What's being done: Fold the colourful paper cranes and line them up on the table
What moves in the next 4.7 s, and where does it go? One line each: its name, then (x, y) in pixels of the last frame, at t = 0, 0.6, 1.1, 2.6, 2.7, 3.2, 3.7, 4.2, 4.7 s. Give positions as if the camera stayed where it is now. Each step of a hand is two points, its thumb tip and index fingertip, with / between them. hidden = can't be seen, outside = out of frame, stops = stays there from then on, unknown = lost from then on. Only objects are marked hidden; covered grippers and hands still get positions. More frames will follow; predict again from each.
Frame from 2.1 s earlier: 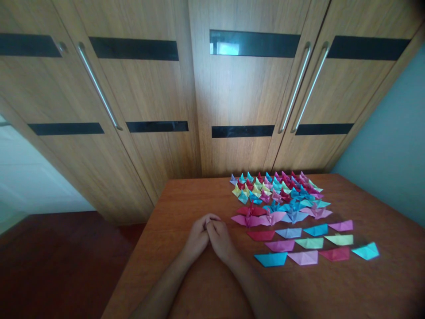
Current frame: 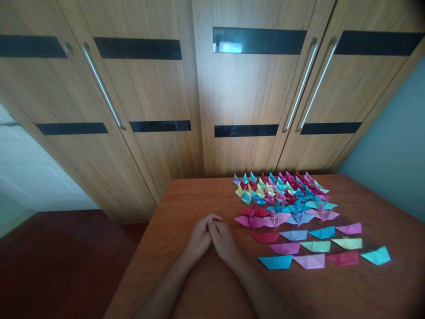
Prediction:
blue paper boat: (276, 262) (276, 262) (276, 262) (276, 262) (276, 262) (276, 262) (269, 267) hidden hidden
light pink paper boat: (310, 261) (310, 261) (310, 261) (310, 261) (310, 261) (310, 261) (289, 269) (275, 313) (265, 294)
red paper boat: (344, 259) (344, 259) (344, 259) (344, 259) (344, 259) (344, 259) (330, 259) (321, 263) (296, 251)
magenta paper boat: (286, 249) (286, 249) (286, 249) (286, 249) (286, 249) (286, 249) (273, 256) (250, 279) hidden
pale green paper boat: (317, 246) (317, 246) (317, 246) (317, 246) (317, 246) (308, 246) (312, 250) (263, 271) (260, 261)
red paper boat: (266, 237) (266, 237) (266, 237) (266, 237) (266, 237) (266, 237) (266, 237) (246, 235) (239, 235)
lavender paper boat: (294, 235) (294, 235) (294, 235) (294, 235) (294, 235) (294, 235) (279, 244) (257, 258) hidden
left hand: (214, 231)/(224, 223) (215, 231)/(224, 222) (215, 230)/(224, 222) (213, 229)/(223, 221) (214, 231)/(224, 223) (237, 251)/(248, 250) (259, 288)/(268, 258) (260, 299)/(260, 253) outside/(274, 269)
right hand: (210, 221)/(204, 233) (210, 221)/(204, 234) (210, 221)/(203, 234) (210, 221)/(203, 233) (212, 223)/(205, 235) (297, 245)/(291, 230) (286, 273)/(278, 246) (273, 276)/(263, 252) (288, 293)/(283, 261)

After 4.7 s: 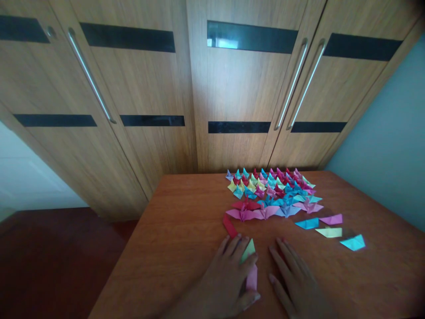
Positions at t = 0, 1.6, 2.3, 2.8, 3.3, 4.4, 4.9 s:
light pink paper boat: (252, 279) (203, 203) (199, 209) (188, 205) (193, 206) hidden hidden
red paper boat: (283, 241) (205, 190) stops
turquoise paper boat: (354, 243) hidden (255, 257) (215, 202) stops
pale green paper boat: (249, 251) (195, 193) (193, 197) (183, 195) (188, 194) hidden hidden
yellow paper boat: (330, 232) hidden (230, 281) (203, 242) (202, 235) (204, 200) (199, 203)
red paper boat: (230, 227) (176, 191) (186, 194) stops
blue paper boat: (308, 223) hidden (211, 289) (186, 228) (196, 225) stops
magenta paper boat: (332, 219) hidden (232, 241) (201, 196) (208, 193) stops
left hand: (261, 306)/(261, 257) (205, 206)/(201, 193) (201, 213)/(198, 199) (190, 209)/(188, 198) (192, 206)/(191, 194) (216, 225)/(215, 208) (257, 223)/(248, 196)

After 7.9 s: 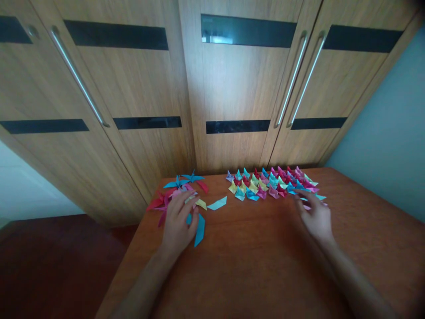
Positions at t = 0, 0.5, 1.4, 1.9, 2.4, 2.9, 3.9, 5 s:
bunch of pink and turquoise paper cranes: (313, 201) (305, 201) (202, 182) (199, 187) stops
bunch of yellow, blue and red origami: (244, 186) (244, 186) (244, 186) (244, 186) (244, 186) (244, 186) (245, 187) (196, 213)
left hand: (195, 210)/(200, 199) (214, 225)/(223, 216) (204, 220)/(212, 215) (204, 221)/(211, 216) (213, 224)/(220, 214) (235, 218)/(230, 203) (248, 188)/(244, 180) (193, 216)/(190, 198)
right hand: (297, 199)/(293, 192) (309, 202)/(308, 198) (206, 181)/(202, 182) (210, 180)/(206, 177) (271, 193)/(268, 188) (282, 196)/(278, 191) (249, 188)/(247, 181) (208, 199)/(205, 192)

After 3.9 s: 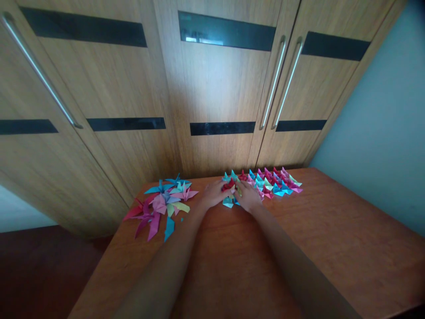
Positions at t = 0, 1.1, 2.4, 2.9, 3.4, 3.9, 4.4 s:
bunch of yellow, blue and red origami: (231, 191) (179, 221) (178, 216) stops
bunch of turquoise and pink origami: (256, 183) (256, 183) (250, 180) (257, 183) (261, 194) (254, 204) (241, 210)
left hand: (234, 192)/(230, 183) (173, 225)/(170, 205) (240, 186)/(229, 170) unknown
right hand: (235, 192)/(234, 184) (189, 206)/(187, 199) (266, 194)/(271, 185) (263, 195)/(268, 184) (264, 196)/(263, 186) (257, 204)/(253, 196) (244, 206)/(239, 202)

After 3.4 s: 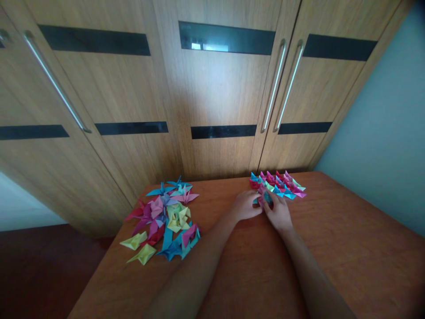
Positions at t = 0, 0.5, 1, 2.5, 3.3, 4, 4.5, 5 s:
bunch of turquoise and pink origami: (262, 198) (255, 209) (241, 215) (160, 225) stops
bunch of magenta, red and blue origami: (279, 184) (279, 184) (279, 184) (279, 184) (269, 182) (269, 192) (264, 211) (257, 216)
left hand: (264, 209)/(265, 200) (257, 221)/(260, 208) (238, 218)/(244, 207) (218, 240)/(225, 226) (269, 187)/(257, 171) (272, 202)/(267, 188) (265, 233)/(257, 204) (260, 235)/(255, 205)
right hand: (265, 201)/(264, 190) (258, 209)/(254, 201) (244, 211)/(239, 206) (254, 198)/(252, 192) (272, 182)/(276, 174) (268, 189)/(265, 184) (272, 194)/(271, 187) (260, 205)/(258, 198)

